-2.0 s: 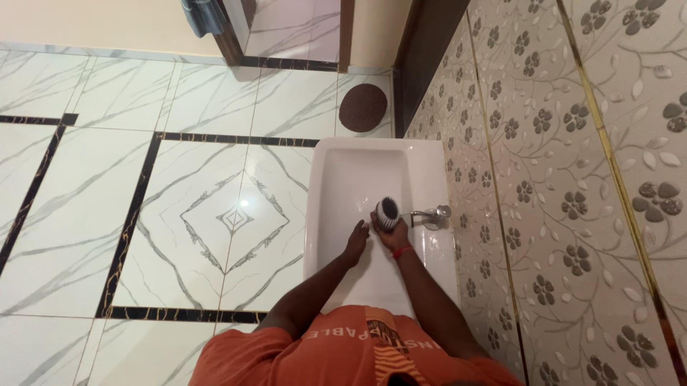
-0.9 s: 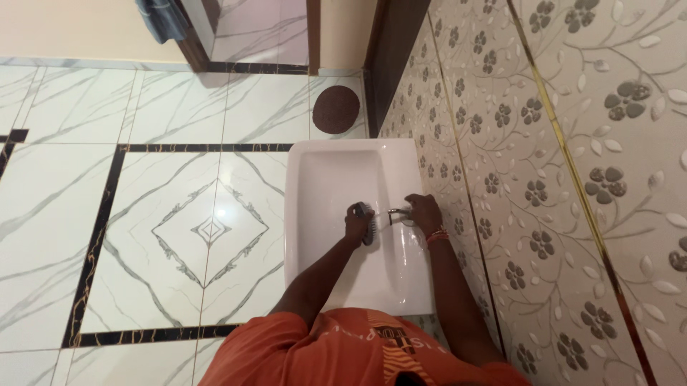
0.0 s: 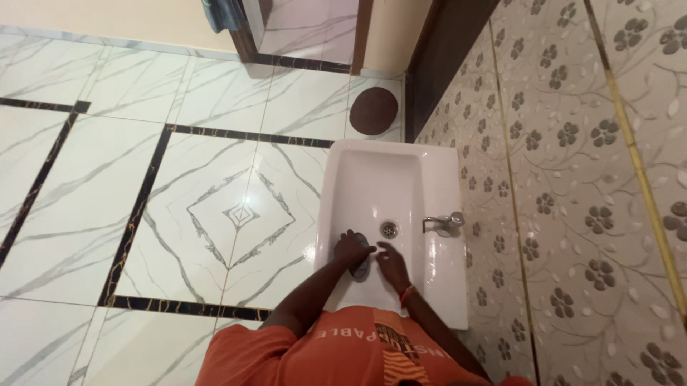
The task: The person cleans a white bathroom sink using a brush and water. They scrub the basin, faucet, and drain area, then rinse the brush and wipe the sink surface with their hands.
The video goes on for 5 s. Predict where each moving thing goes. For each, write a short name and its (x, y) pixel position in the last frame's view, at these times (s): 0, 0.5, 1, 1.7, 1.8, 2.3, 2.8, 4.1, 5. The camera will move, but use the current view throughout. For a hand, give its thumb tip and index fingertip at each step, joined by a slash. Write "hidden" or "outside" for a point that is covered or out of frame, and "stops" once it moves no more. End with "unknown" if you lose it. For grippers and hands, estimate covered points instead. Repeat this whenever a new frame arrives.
grey scrub brush with white bristles: (360, 257) (360, 252) (378, 258) (378, 263) (396, 257) (344, 255) (358, 257) (361, 264) (346, 261)
left hand: (375, 249)/(353, 235) (354, 256)/(350, 232) (349, 252)/(338, 224) (347, 249)/(337, 224) (347, 247)/(337, 223) (346, 248)/(334, 223) (347, 251)/(335, 224) (349, 254)/(338, 228) (344, 248)/(338, 226)
right hand: (375, 254)/(378, 239) (356, 258)/(362, 247) (374, 260)/(374, 253) (372, 262)/(375, 252) (381, 261)/(389, 246) (335, 264)/(340, 248) (346, 267)/(354, 243) (354, 269)/(355, 251) (343, 267)/(344, 251)

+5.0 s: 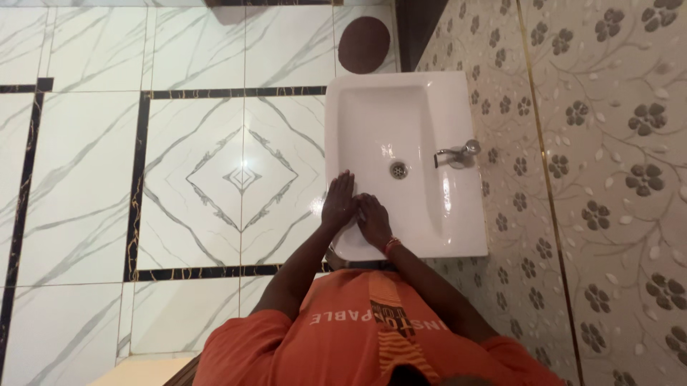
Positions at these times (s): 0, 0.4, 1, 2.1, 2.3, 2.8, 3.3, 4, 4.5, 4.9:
grey scrub brush with white bristles: (363, 209) (405, 213) (413, 208) (383, 223) (377, 241) (375, 224) (352, 230) (337, 150) (333, 124) (343, 84)
left hand: (359, 197)/(350, 176) (363, 199)/(352, 177) (372, 213)/(357, 192) (389, 225)/(392, 204) (387, 241)/(387, 218) (381, 224)/(385, 204) (354, 224)/(353, 200) (344, 142)/(342, 114) (340, 125)/(350, 98) (348, 83)/(366, 62)
right hand: (360, 216)/(359, 200) (399, 216)/(396, 206) (404, 213)/(404, 199) (422, 215)/(421, 205) (421, 215)/(419, 206) (412, 214)/(410, 204) (412, 218)/(410, 208) (370, 196)/(385, 181) (346, 184)/(368, 174) (353, 136)/(375, 126)

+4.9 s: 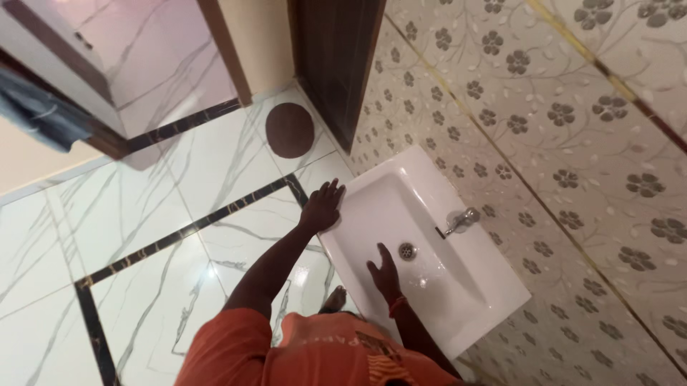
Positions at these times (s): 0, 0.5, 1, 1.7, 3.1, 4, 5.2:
grey scrub brush with white bristles: (330, 212) (370, 174) (417, 143) (394, 135) (359, 161) (348, 169) (312, 196)
left hand: (334, 209)/(342, 184) (376, 177)/(388, 157) (425, 152)/(426, 141) (406, 123)/(409, 118) (369, 149)/(376, 153) (362, 152)/(369, 160) (323, 179)/(329, 184)
right hand: (366, 256)/(379, 235) (368, 221)/(385, 209) (379, 189)/(391, 182) (377, 185)/(388, 185) (354, 198)/(377, 194) (384, 217)/(411, 207) (348, 241)/(373, 236)

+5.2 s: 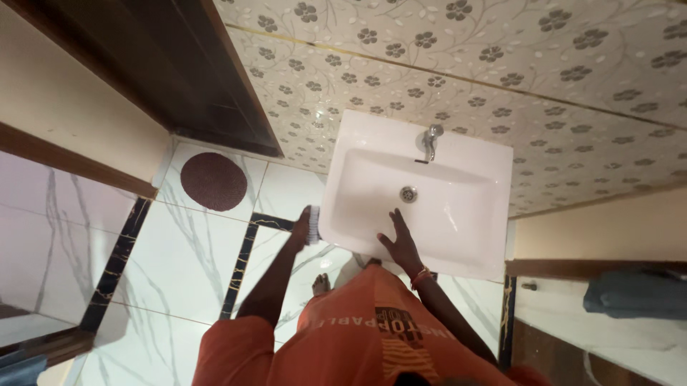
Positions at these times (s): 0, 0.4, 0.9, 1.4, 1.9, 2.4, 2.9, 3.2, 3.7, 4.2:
grey scrub brush with white bristles: (312, 225) (329, 253) (342, 259) (445, 289) (496, 297) (510, 294) (520, 249) (518, 222) (521, 201) (539, 170)
left hand: (309, 206)/(314, 203) (323, 242)/(306, 241) (329, 244)/(302, 239) (399, 271)/(378, 241) (422, 285)/(404, 256) (446, 276)/(430, 244) (464, 246)/(452, 215) (472, 236)/(458, 206) (495, 229)/(467, 212) (498, 239)/(470, 226)
right hand: (379, 235)/(392, 213) (357, 270)/(356, 274) (345, 264)/(343, 259) (453, 286)/(450, 284) (514, 296)/(500, 286) (527, 276)/(507, 270) (529, 235)/(514, 228) (527, 204)/(510, 201) (521, 179)/(504, 181) (537, 169)/(540, 154)

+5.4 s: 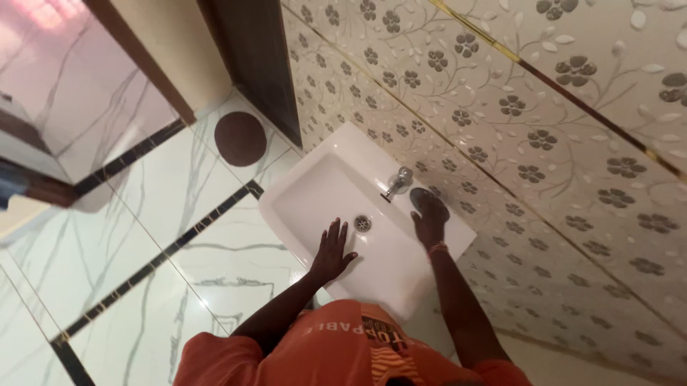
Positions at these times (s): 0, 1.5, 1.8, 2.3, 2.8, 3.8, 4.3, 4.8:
grey scrub brush with white bristles: (428, 204) (439, 214) (433, 206) (417, 196) (443, 220) (431, 201) (418, 192) (441, 214)
left hand: (357, 254)/(344, 224) (324, 236)/(328, 208) (325, 236)/(328, 208) (325, 234)/(328, 206) (326, 236)/(329, 209) (326, 234)/(329, 207) (327, 232)/(328, 204) (327, 230)/(322, 201)
right hand: (413, 211)/(422, 192) (412, 202)/(440, 193) (409, 203)/(430, 187) (394, 190)/(414, 177) (419, 206)/(447, 199) (403, 205)/(423, 186) (392, 195)/(410, 179) (412, 208)/(438, 195)

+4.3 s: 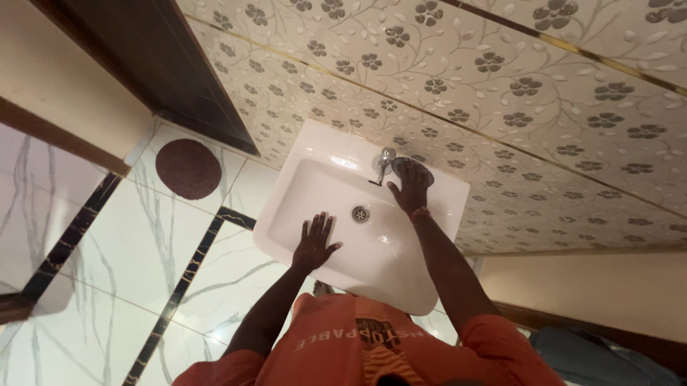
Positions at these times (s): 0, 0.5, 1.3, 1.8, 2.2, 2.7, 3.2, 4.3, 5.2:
grey scrub brush with white bristles: (412, 172) (442, 184) (436, 186) (435, 234) (417, 253) (412, 230) (367, 269) (323, 200) (305, 185)
left hand: (341, 245)/(329, 217) (339, 242)/(322, 216) (375, 258)/(355, 238) (377, 262)/(353, 247) (379, 263)/(352, 251) (377, 262)/(350, 250) (374, 266)/(350, 251) (291, 247)/(275, 219) (278, 242)/(267, 212)
right hand: (388, 183)/(400, 162) (412, 188)/(433, 168) (431, 199)/(425, 184) (435, 246)/(429, 233) (413, 258)/(403, 254) (410, 239)/(401, 229) (373, 279)/(359, 263) (312, 207)/(318, 190) (298, 184)/(305, 176)

